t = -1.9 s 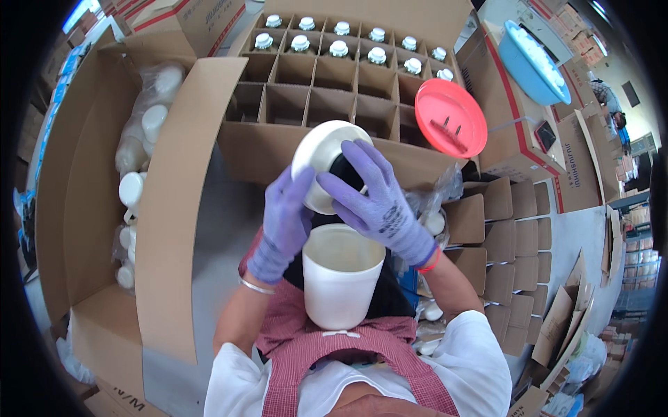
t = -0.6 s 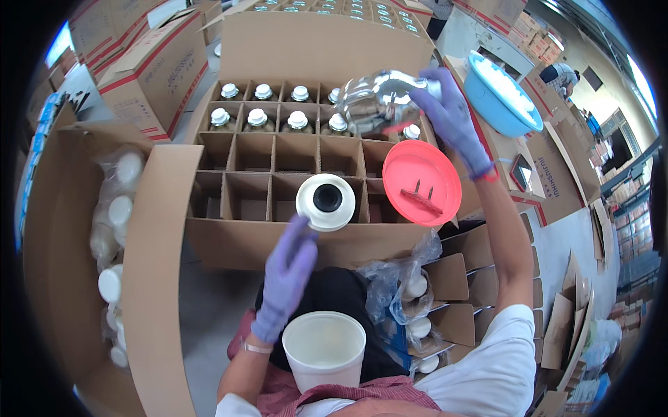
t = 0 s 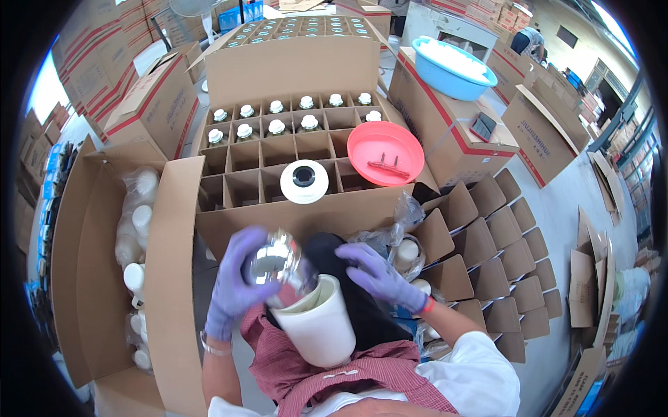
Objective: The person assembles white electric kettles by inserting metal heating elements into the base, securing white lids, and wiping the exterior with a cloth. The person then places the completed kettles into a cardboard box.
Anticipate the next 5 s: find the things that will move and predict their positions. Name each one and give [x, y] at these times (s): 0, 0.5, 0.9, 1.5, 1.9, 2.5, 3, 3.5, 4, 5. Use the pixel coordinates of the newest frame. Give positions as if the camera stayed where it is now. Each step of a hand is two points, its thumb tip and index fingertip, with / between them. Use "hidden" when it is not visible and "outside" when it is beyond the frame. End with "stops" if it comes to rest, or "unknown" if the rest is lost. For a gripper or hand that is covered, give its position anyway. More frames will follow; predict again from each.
white kettle body: [316, 323] [269, 313] [278, 289] [314, 322] [310, 318] [321, 330] [332, 334] [354, 332] [348, 274] [318, 240]
white round base with black center: [304, 180] [304, 180] [304, 180] [304, 180] [271, 201] [316, 301] [351, 310] [395, 308] [393, 261] [366, 233]
silver glass liner: [280, 267] [301, 301] [298, 263] [314, 305] [309, 309] hidden hidden hidden hidden hidden
left hand: [273, 285]/[259, 239] [281, 343]/[255, 306] [293, 312]/[277, 286] [318, 309]/[299, 301] [261, 225]/[261, 207] [301, 328]/[314, 297] [301, 310]/[297, 286] [323, 323]/[330, 306] [318, 296]/[334, 279] [321, 262]/[333, 252]
right hand: [351, 280]/[342, 260] [315, 346]/[281, 267] [288, 301]/[281, 223] [323, 216]/[315, 197] [286, 208]/[277, 182] [306, 278]/[296, 269] [351, 324]/[339, 289] [380, 281]/[365, 273] [384, 232]/[361, 228] [358, 209]/[339, 195]

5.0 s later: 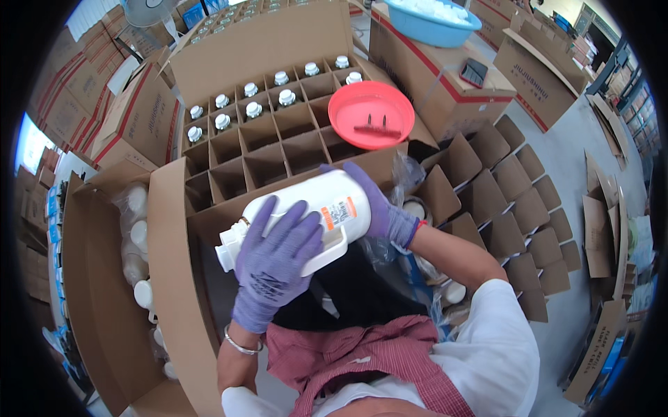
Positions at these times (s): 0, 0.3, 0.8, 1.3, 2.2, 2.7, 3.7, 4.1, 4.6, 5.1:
white kettle body: [308, 219] [309, 204] [257, 162] [270, 253] [293, 267] [273, 247] [351, 303] [351, 303] [333, 305] [274, 230]
white round base with black center: [360, 202] [345, 175] [237, 113] [293, 229] [341, 246] [293, 217] [328, 272] [328, 272] [321, 274] [215, 209]
red two-pronged wrench: [377, 128] [377, 128] [369, 117] [344, 167] [352, 230] [335, 195] [389, 109] [380, 115] [362, 126] [362, 126]
white cup-shaped cap: [201, 308] [201, 308] [201, 308] [201, 308] hidden hidden [252, 324] [247, 254] [390, 227] [356, 272]
left hand: [306, 245]/[318, 233] [263, 209]/[268, 190] [239, 196]/[252, 176] [232, 223]/[249, 219] [260, 251]/[266, 243] [221, 241]/[233, 235] [252, 321]/[241, 327] [236, 269]/[238, 265] [304, 322]/[285, 299] [237, 275]/[259, 272]
right hand: [339, 181]/[318, 168] [320, 160]/[302, 149] [370, 126]/[373, 118] [342, 187]/[335, 187] [343, 252]/[347, 248] [328, 204]/[318, 190] [386, 108]/[393, 111] [340, 140]/[336, 107] [387, 240]/[388, 200] [352, 285]/[346, 252]

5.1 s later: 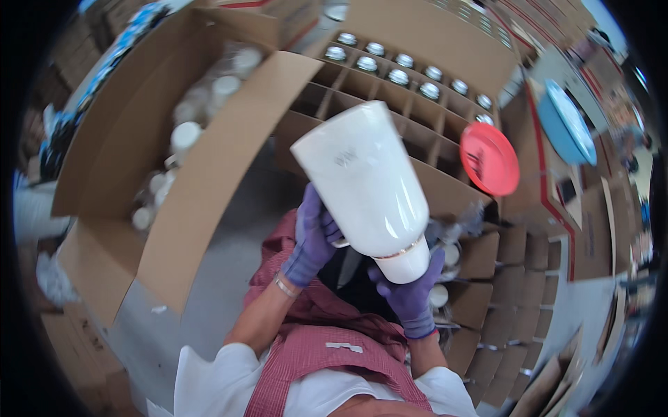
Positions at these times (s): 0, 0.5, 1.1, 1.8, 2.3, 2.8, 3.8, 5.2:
white kettle body: [365, 179] [365, 239] [358, 262] [358, 262] [358, 262] [358, 262] [353, 262] [403, 407]
white round base with black center: [337, 123] [376, 199] [375, 224] [375, 224] [375, 224] [375, 224] [349, 222] hidden
white cup-shaped cap: [403, 262] [344, 292] [340, 299] [336, 307] [336, 307] [336, 307] hidden hidden
clear plastic bag: hidden [174, 104] [190, 97] [384, 152] [387, 141] [360, 167] [350, 247] [398, 412]
left hand: [311, 190]/[331, 202] [327, 230]/[337, 219] [192, 107]/[187, 113] [295, 127]/[303, 90] [368, 129]/[376, 128] [288, 179]/[303, 177] [308, 256]/[311, 235] [383, 288]/[398, 275]
right hand: [404, 269]/[410, 240] [444, 230]/[431, 227] [409, 177]/[403, 167] [451, 122]/[441, 126] [394, 131]/[409, 106] [405, 185]/[422, 165] [367, 332]/[390, 309] [398, 406]/[411, 401]

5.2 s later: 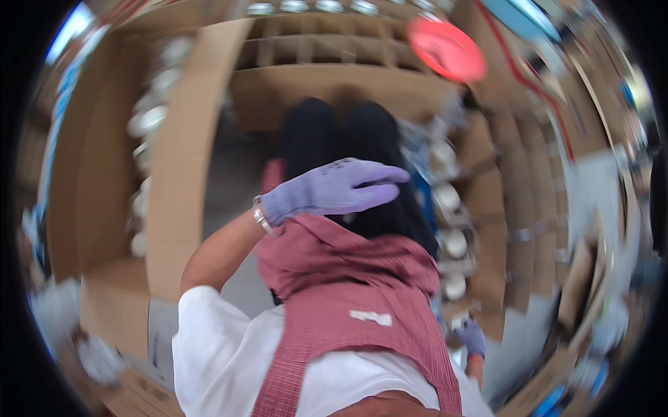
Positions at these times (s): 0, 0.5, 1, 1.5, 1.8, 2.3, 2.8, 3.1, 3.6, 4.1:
white kettle body: [147, 155] [147, 155] [153, 76] [334, 107] [332, 130] [353, 196] [340, 197] [340, 200] [340, 200] [336, 180]
white cup-shaped cap: [151, 121] [151, 121] [197, 46] [342, 164] [428, 37] [454, 44] stops
white round base with black center: hidden hidden hidden hidden [324, 81] [352, 152] [340, 151] [331, 133] [343, 78] [374, 46]
left hand: [385, 191]/[396, 175] [143, 166]/[134, 158] [156, 112]/[146, 111] [318, 190]/[318, 169] [271, 121]/[271, 102] [299, 144]/[319, 143] [279, 145]/[290, 137] [310, 165]/[323, 118] [345, 110]/[346, 77] [339, 110]/[345, 89]
right hand: [453, 326]/[463, 316] [443, 179]/[441, 158] [237, 123]/[261, 31] [361, 176]/[334, 101] [419, 44]/[443, 19] [376, 164]/[368, 154] [377, 155]/[375, 129] [344, 155]/[338, 110] [346, 90]/[343, 60] [409, 10]/[417, 8]

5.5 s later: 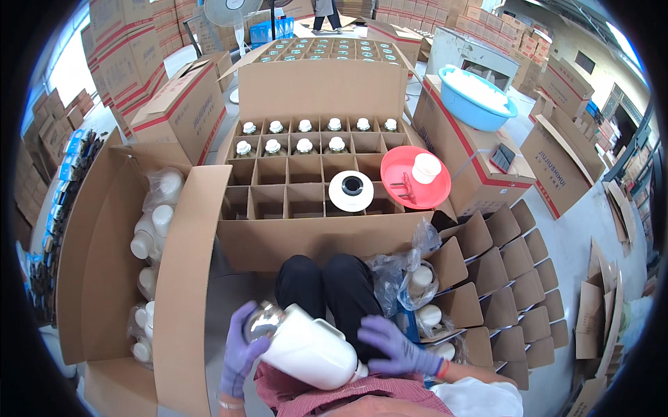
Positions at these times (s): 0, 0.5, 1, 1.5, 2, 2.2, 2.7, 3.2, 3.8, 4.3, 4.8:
white kettle body: [311, 350] [292, 329] [291, 296] [315, 315] [324, 331] [324, 331] [324, 331] [324, 331] [325, 344] [359, 354] [357, 323]
white round base with black center: [351, 190] [351, 190] [351, 190] [351, 190] [293, 219] [333, 232] [332, 242] [334, 243] [322, 322] [400, 338] [403, 314]
silver glass liner: [265, 322] [308, 319] [322, 277] [322, 296] [323, 315] [323, 315] [323, 315] [323, 315] hidden hidden hidden
left hand: [272, 339]/[258, 308] [281, 343]/[274, 313] [298, 327]/[289, 305] [323, 297]/[296, 297] [295, 235]/[301, 211] [331, 265]/[330, 227] [328, 280]/[321, 239] [340, 291]/[339, 250] [311, 340]/[323, 313] [326, 339]/[326, 328] [329, 330]/[344, 317]
right hand: [368, 360]/[360, 330] [313, 352]/[278, 289] [302, 308]/[302, 249] [361, 279]/[358, 268] [310, 225]/[304, 200] [333, 222]/[318, 224] [329, 242]/[327, 217] [335, 260]/[324, 243] [312, 306]/[302, 293] [402, 345]/[411, 337] [391, 283]/[374, 276]

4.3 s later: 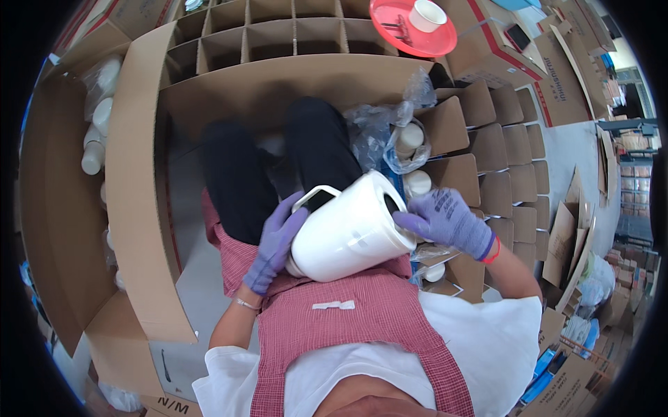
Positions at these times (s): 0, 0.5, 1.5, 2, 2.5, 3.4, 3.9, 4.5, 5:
red two-pronged wrench: [400, 30] [400, 30] [400, 30] [400, 30] [400, 30] [392, 30] [360, 25] [325, 107] [409, 10]
white kettle body: [344, 231] [343, 191] [341, 122] [273, 42] [290, 10] [264, 72] [230, 152] [251, 159] [297, 216]
white cup-shaped cap: [427, 16] [427, 16] [427, 16] [424, 11] [386, 61] [233, 165] [219, 188] [206, 211] hidden
white round base with black center: [392, 211] [401, 181] [393, 110] outside outside [293, 12] [259, 125] [306, 126] [286, 182]
left hand: [302, 212]/[301, 196] [305, 204]/[325, 183] [290, 130]/[306, 110] [240, 80]/[234, 58] [275, 51]/[281, 38] [198, 88]/[211, 72] [194, 118]/[213, 124] [215, 125]/[229, 126] [243, 235]/[243, 210]
right hand: [396, 221]/[405, 210] [386, 136]/[363, 125] [371, 103]/[375, 60] [408, 16]/[419, 6] [378, 82]/[397, 43] [382, 34]/[383, 31] [357, 23]/[354, 14] [313, 120]/[314, 109] [397, 21]/[401, 13]

